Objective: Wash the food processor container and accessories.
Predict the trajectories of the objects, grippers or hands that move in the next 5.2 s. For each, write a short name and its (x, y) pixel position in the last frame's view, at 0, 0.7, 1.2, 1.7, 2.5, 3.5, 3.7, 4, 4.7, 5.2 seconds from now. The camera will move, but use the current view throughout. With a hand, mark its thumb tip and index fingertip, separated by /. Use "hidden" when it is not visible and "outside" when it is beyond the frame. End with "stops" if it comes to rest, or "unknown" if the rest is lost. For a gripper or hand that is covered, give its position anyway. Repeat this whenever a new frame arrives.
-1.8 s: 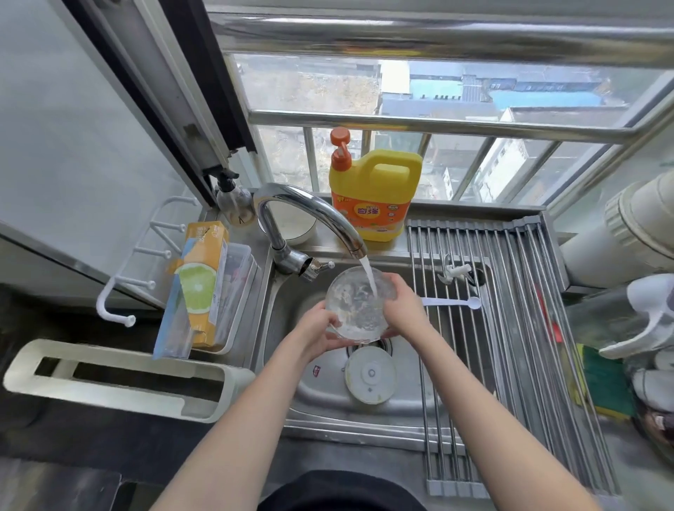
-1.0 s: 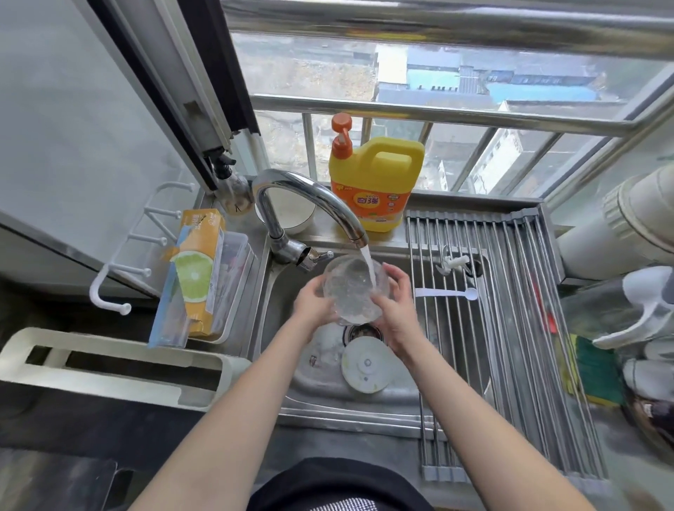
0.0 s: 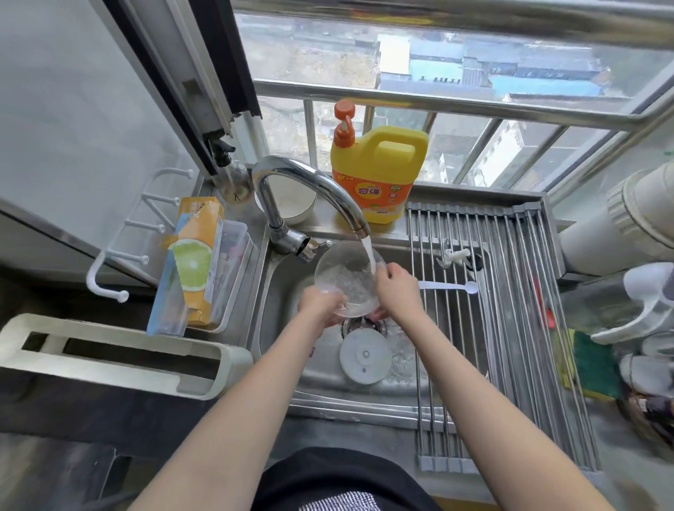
clear plastic food processor bowl: (350, 278) (353, 275) (350, 287) (351, 302) (358, 287) (354, 290) (356, 280) (352, 278) (349, 285) (355, 283)
left hand: (345, 300)/(340, 293) (338, 299)/(343, 278) (330, 265)/(321, 276) (321, 292)/(316, 304) (338, 263)/(337, 276) (328, 314)/(333, 283) (332, 295)/(321, 271) (333, 289)/(332, 278) (332, 294)/(331, 282) (329, 284)/(326, 286)
right hand: (383, 266)/(379, 280) (371, 294)/(378, 273) (376, 299)/(370, 294) (384, 312)/(383, 308) (385, 275)/(380, 280) (368, 280)/(371, 274) (388, 289)/(381, 272) (372, 299)/(374, 276) (366, 295)/(368, 285) (379, 298)/(373, 286)

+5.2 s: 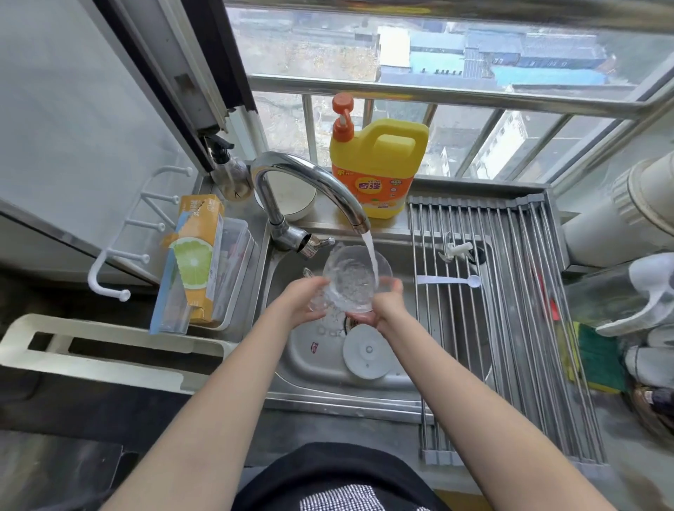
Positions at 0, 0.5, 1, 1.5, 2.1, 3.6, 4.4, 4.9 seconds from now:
clear plastic food processor bowl: (357, 278) (357, 281) (354, 276) (371, 277) (360, 304) (378, 273) (363, 292) (354, 270)
left hand: (331, 280)/(328, 282) (338, 278)/(337, 283) (330, 256)/(332, 258) (338, 273)/(348, 253) (337, 285)/(342, 271) (309, 285)/(312, 284) (328, 294)/(341, 274) (336, 302)/(340, 284)
right hand: (381, 293)/(375, 282) (371, 292)/(378, 285) (380, 276)/(373, 270) (383, 293)/(378, 296) (398, 314)/(387, 297) (372, 309)/(380, 295) (382, 282)/(388, 283) (385, 280)/(385, 275)

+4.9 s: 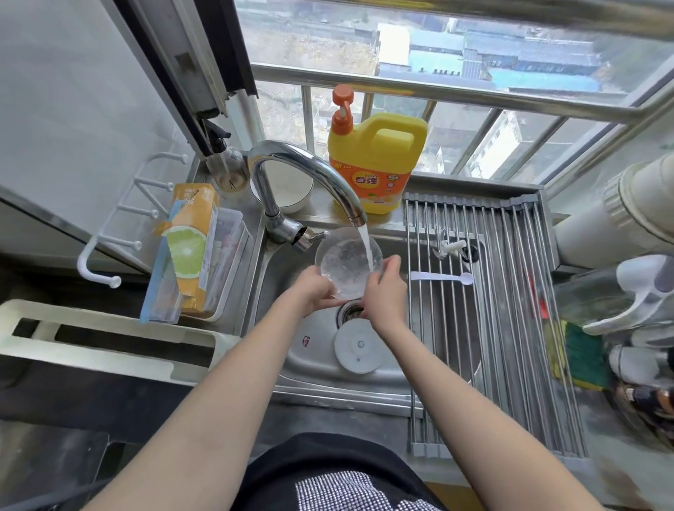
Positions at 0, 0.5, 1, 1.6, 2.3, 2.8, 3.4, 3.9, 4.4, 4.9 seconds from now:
clear plastic food processor bowl: (349, 263) (349, 269) (325, 285) (312, 326) stops
round white food processor lid: (360, 346) (360, 346) (360, 346) (358, 344) (360, 277) (361, 274) (378, 280) (380, 259) (386, 269) (390, 271)
left hand: (329, 296)/(335, 278) (333, 293)/(333, 268) (301, 287)/(320, 251) (303, 326)/(283, 308) (339, 266)/(352, 279) (339, 240)/(342, 261) (377, 258)/(367, 257) (373, 255)/(371, 253) (370, 247)/(371, 256) (389, 226)/(374, 242)
right hand: (380, 274)/(380, 270) (381, 285)/(380, 271) (379, 320)/(384, 299) (339, 370)/(361, 315) (336, 266)/(386, 254) (371, 249)/(371, 260) (394, 256)/(391, 245) (419, 255)/(406, 254) (419, 249)/(400, 271) (410, 239)/(395, 266)

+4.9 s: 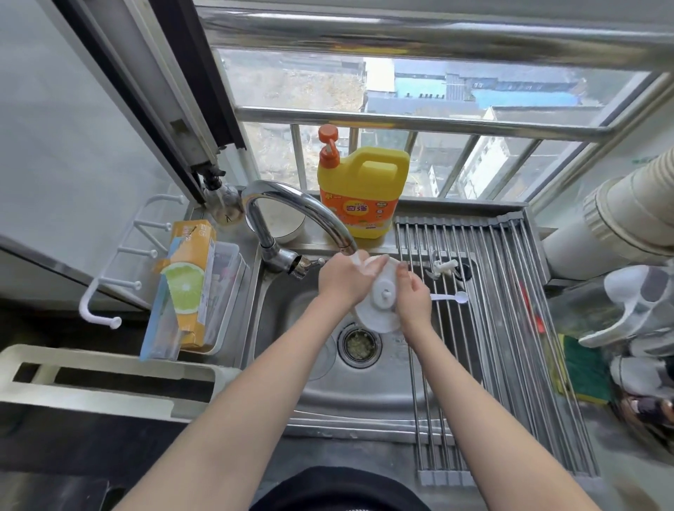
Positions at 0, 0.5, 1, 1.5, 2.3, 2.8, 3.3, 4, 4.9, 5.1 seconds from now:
round white food processor lid: (383, 295) (379, 300) (370, 311) (363, 294) (369, 302) (353, 303) (357, 303) (353, 308) (371, 300) (360, 298)
left hand: (380, 252)/(367, 267) (351, 247)/(360, 252) (366, 261)/(379, 253) (357, 289)/(357, 292) (352, 280)/(346, 301) (333, 281)/(340, 300) (345, 275)/(354, 288) (348, 266)/(346, 286) (372, 278)/(374, 285) (348, 288)/(330, 293)
right hand: (401, 262)/(390, 289) (409, 279)/(396, 302) (400, 292)/(398, 313) (373, 292)/(373, 292) (402, 282)/(389, 292) (369, 277)/(369, 289) (377, 291)/(380, 278) (373, 268)/(368, 296) (380, 267)/(352, 288) (385, 281)/(357, 281)

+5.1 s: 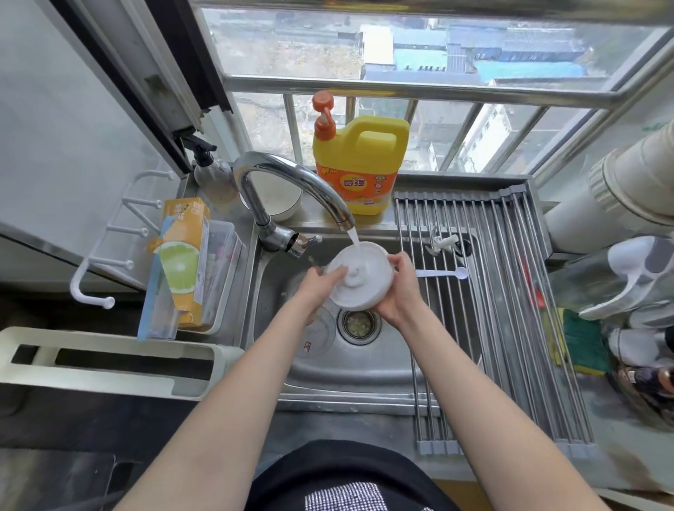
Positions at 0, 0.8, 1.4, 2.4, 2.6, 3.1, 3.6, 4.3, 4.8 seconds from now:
clear plastic food processor bowl: (314, 331) (314, 331) (314, 331) (314, 331) (314, 331) (314, 331) (314, 331) (312, 329) (351, 283)
round white food processor lid: (359, 275) (383, 249) (337, 290) (372, 307) (365, 305) (463, 317) (454, 311) (450, 292) (450, 292)
left hand: (346, 266)/(329, 271) (384, 260)/(377, 235) (319, 272)/(316, 284) (322, 294)/(326, 271) (323, 298)/(338, 281) (338, 309)/(352, 296) (304, 319)/(312, 312) (299, 342)/(302, 335) (324, 305)/(316, 309)
right hand: (384, 258)/(356, 259) (388, 273)/(394, 257) (375, 283)/(372, 264) (367, 291)/(380, 268) (355, 301)/(368, 279) (471, 295)/(488, 294) (420, 297)/(438, 271) (327, 332)/(351, 327) (375, 305)/(378, 263)

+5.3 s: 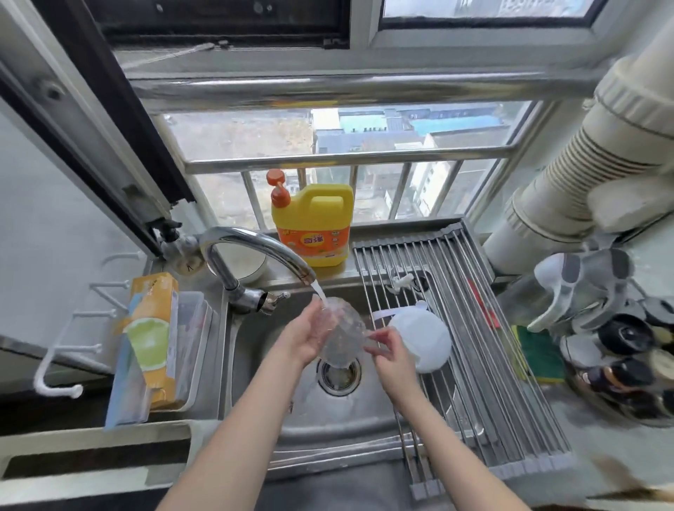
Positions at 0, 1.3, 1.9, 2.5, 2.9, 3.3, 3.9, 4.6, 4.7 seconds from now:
clear plastic food processor bowl: (340, 331) (335, 329) (340, 308) (337, 379) (343, 365) (342, 351) (317, 370) (354, 353) (393, 362)
chrome faucet handle: (275, 300) (275, 300) (275, 300) (278, 290) (266, 277) (266, 284) (268, 297) stops
left hand: (323, 297)/(339, 304) (308, 300)/(329, 306) (313, 284)/(331, 313) (277, 298)/(280, 286) (257, 282)/(262, 276) (266, 283)/(273, 271) (295, 343)/(304, 355) (296, 349)/(312, 350) (301, 353)/(314, 353)
right hand: (378, 360)/(371, 337) (359, 315)/(350, 325) (321, 292)/(354, 278) (332, 416)/(314, 360) (338, 421)/(319, 355) (332, 409)/(319, 346) (296, 400)/(310, 330) (334, 378)/(353, 321) (363, 366)/(395, 318)

